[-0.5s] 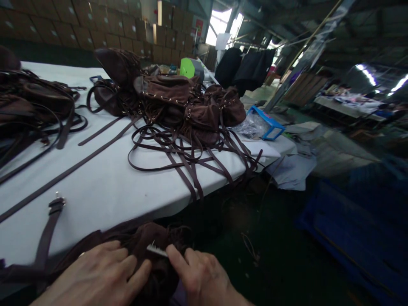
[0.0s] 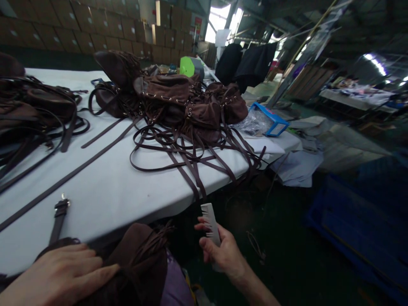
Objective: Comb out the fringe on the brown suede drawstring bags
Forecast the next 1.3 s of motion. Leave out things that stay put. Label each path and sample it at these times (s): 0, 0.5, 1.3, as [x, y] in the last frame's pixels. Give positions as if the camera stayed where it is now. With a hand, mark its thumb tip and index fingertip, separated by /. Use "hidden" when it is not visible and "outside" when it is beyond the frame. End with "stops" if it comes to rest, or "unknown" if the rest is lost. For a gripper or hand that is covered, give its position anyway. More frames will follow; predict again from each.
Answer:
white plastic comb: [211, 229] [174, 229] [196, 235]
brown suede fringed bag: [136, 261] [129, 261] [112, 259]
right hand: [199, 237]/[198, 218] [166, 259]/[178, 260] [175, 214]/[174, 218]

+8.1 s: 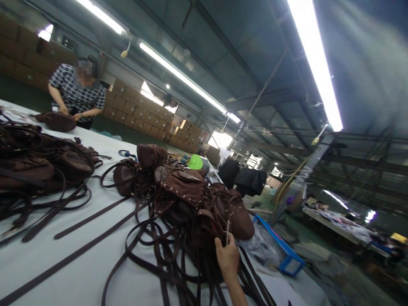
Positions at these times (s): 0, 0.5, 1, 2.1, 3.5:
white plastic comb: [228, 233] [302, 260] hidden hidden hidden
brown suede fringed bag: [209, 234] outside hidden hidden outside
right hand: [219, 235]/[222, 233] [268, 271]/[256, 252] unknown

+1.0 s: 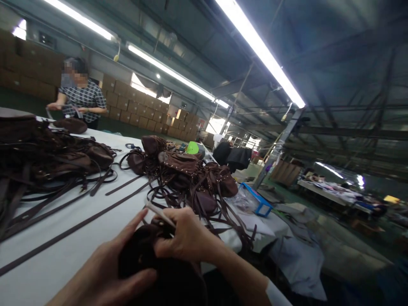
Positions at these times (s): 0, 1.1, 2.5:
white plastic comb: [161, 215] [119, 226] [141, 252]
brown suede fringed bag: [159, 268] [125, 258] [130, 229]
left hand: [144, 261]/[147, 225] [140, 204]/[137, 205] [125, 190]/[123, 191]
right hand: [158, 245]/[158, 236] [141, 223]/[125, 219] [155, 242]/[141, 249]

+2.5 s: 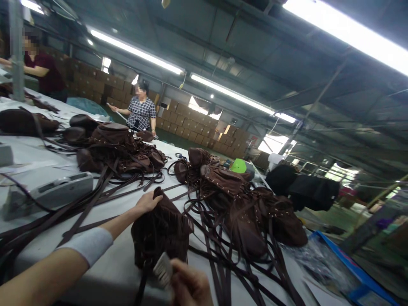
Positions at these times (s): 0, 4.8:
white plastic comb: [164, 270] [161, 283]
brown suede fringed bag: [161, 236] [181, 236]
left hand: [165, 195]/[163, 196] [189, 183]/[183, 185]
right hand: [179, 267]/[166, 266] [169, 287]/[166, 289]

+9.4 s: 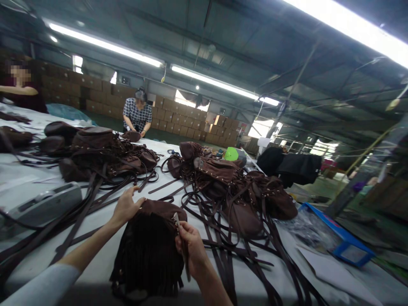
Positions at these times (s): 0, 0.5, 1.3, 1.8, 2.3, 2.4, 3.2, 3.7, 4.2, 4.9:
white plastic comb: [180, 234] [164, 236] [169, 211] [174, 251] [198, 262] [205, 263] outside outside outside outside
brown suede fringed bag: [151, 248] [148, 248] [142, 247] [137, 257] [152, 287] [161, 292] outside outside outside outside
left hand: [149, 199]/[145, 189] [168, 231]/[173, 222] [144, 248]/[151, 244] [146, 212]/[151, 210] [167, 251]/[172, 246] [170, 253]/[176, 252] outside outside outside outside
right hand: [177, 223]/[176, 227] [163, 233]/[157, 236] [177, 212]/[172, 206] [165, 253]/[165, 234] [192, 268]/[191, 247] [201, 267]/[204, 249] outside outside outside outside

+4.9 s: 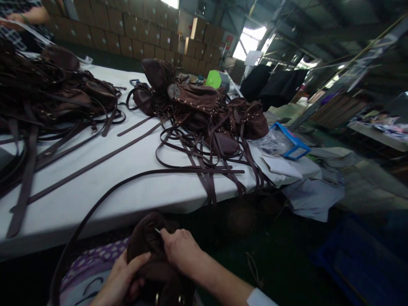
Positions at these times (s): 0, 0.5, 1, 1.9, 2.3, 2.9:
white plastic comb: [159, 232] [159, 227] [159, 222] [131, 276] [163, 265] [175, 235]
brown suede fringed bag: [156, 263] [159, 259] [157, 260] [147, 263] [160, 259] [167, 266]
left hand: [151, 245]/[147, 250] [148, 252]/[143, 254] [149, 245]/[146, 267] [139, 240]/[149, 233] [157, 207]/[151, 193] [155, 233]/[164, 240]
right hand: [170, 240]/[164, 235] [220, 227]/[218, 229] [171, 233]/[166, 225] [146, 271]/[141, 276] [169, 266]/[163, 269] [179, 242]/[174, 232]

